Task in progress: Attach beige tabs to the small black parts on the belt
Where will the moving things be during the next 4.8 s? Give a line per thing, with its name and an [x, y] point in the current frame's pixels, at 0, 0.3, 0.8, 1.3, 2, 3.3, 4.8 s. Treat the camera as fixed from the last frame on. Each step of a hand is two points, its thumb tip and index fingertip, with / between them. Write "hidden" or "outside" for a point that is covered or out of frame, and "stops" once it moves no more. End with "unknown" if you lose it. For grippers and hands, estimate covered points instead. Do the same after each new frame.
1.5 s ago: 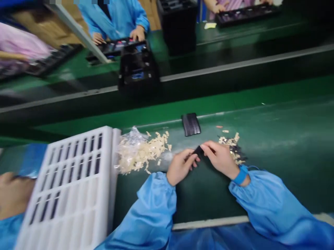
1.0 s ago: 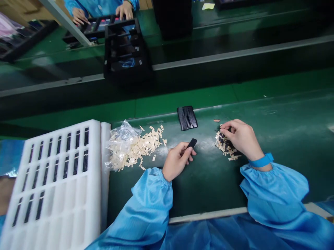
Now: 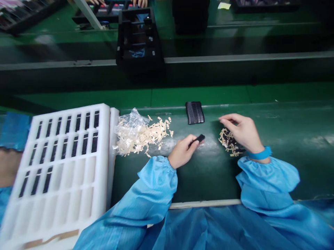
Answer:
small flat black part: [199, 140] [168, 123] [187, 133] [188, 134] [188, 136] [187, 139] [179, 135]
small beige-backed black tab: hidden hidden [221, 127] [222, 128] [196, 141] [194, 140] [198, 137]
left hand: [197, 142]/[199, 144] [172, 126]/[173, 126] [188, 135]/[189, 135] [190, 136]/[191, 136] [195, 139]/[193, 137] [185, 139]/[188, 136] [185, 133]/[183, 136]
right hand: [220, 122]/[217, 122] [222, 132]/[222, 130] [223, 127]/[225, 126] [220, 128]/[225, 130] [191, 146]/[197, 145] [197, 142]/[196, 142] [202, 136]/[201, 138]

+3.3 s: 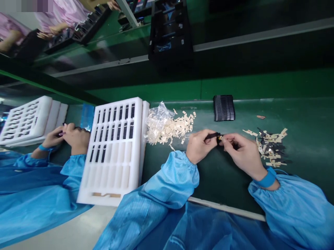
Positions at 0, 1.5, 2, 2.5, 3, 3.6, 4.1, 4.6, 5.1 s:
small flat black part: [212, 136] [204, 131] [204, 129] [212, 135] [210, 133] stops
small beige-backed black tab: [221, 138] [226, 135] [224, 131] [219, 136] [215, 141] [230, 136] [223, 134] stops
left hand: [210, 136]/[214, 133] [211, 130]/[208, 132] [215, 132]/[214, 134] [215, 135]/[213, 133] [223, 157]/[213, 131] [215, 135]/[213, 131] [217, 137]/[214, 139] stops
right hand: [225, 141]/[223, 141] [231, 135]/[229, 137] [232, 134]/[227, 131] unknown

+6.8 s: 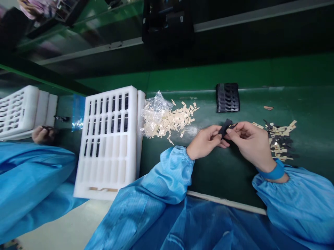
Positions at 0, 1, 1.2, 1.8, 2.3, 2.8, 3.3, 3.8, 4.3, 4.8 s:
left hand: [229, 135]/[227, 131] [230, 134]/[224, 134] [230, 133]/[224, 134] [229, 133]/[227, 129] [227, 137]/[225, 132] [226, 138]/[226, 132] [222, 137]/[226, 131] [221, 136]/[225, 130] [223, 137]/[226, 131] [234, 138]/[228, 134]
right hand: [226, 131]/[231, 133] [228, 131]/[231, 133] [229, 130]/[234, 121] [235, 128]/[233, 126] [232, 131]/[232, 134] [234, 130]/[237, 136] [232, 131]/[237, 136] [232, 131]/[235, 135] [234, 131]/[235, 127] [232, 129]/[234, 130]

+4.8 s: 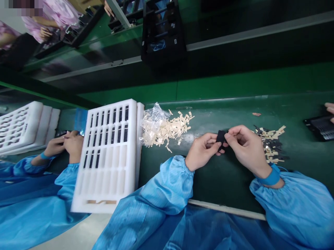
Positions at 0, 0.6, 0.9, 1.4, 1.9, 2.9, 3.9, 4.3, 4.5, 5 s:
small flat black part: [220, 138] [220, 139] [220, 142] [221, 143] [223, 144] [221, 142] [223, 146] [222, 140] [224, 140] [234, 113]
left hand: [226, 144]/[222, 140] [224, 145]/[223, 142] [222, 147]/[223, 149] [220, 147]/[225, 150] [222, 148]/[226, 151] [222, 146]/[224, 150] [223, 150]/[226, 154] [224, 144]/[222, 148] [224, 144]/[221, 151] [216, 133]/[215, 140]
right hand: [225, 135]/[227, 136] [225, 135]/[227, 136] [228, 140]/[225, 140] [233, 133]/[234, 135] [233, 135]/[232, 139] [231, 129]/[231, 129] [229, 135]/[219, 139] [223, 142]/[219, 131] [227, 134]/[220, 134] [244, 117]/[239, 118]

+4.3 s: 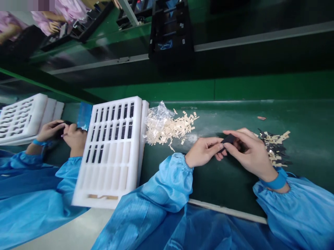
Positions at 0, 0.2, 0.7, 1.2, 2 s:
small flat black part: [227, 142] [228, 142] [240, 115] [271, 77] hidden
left hand: [229, 145]/[227, 150] [230, 145]/[225, 153] [221, 134]/[219, 141] [223, 142]/[215, 152] [104, 167]/[113, 163]
right hand: [227, 144]/[224, 132] [233, 136]/[225, 136] [250, 120]/[244, 121] [220, 140]/[213, 140] [217, 146]/[215, 141]

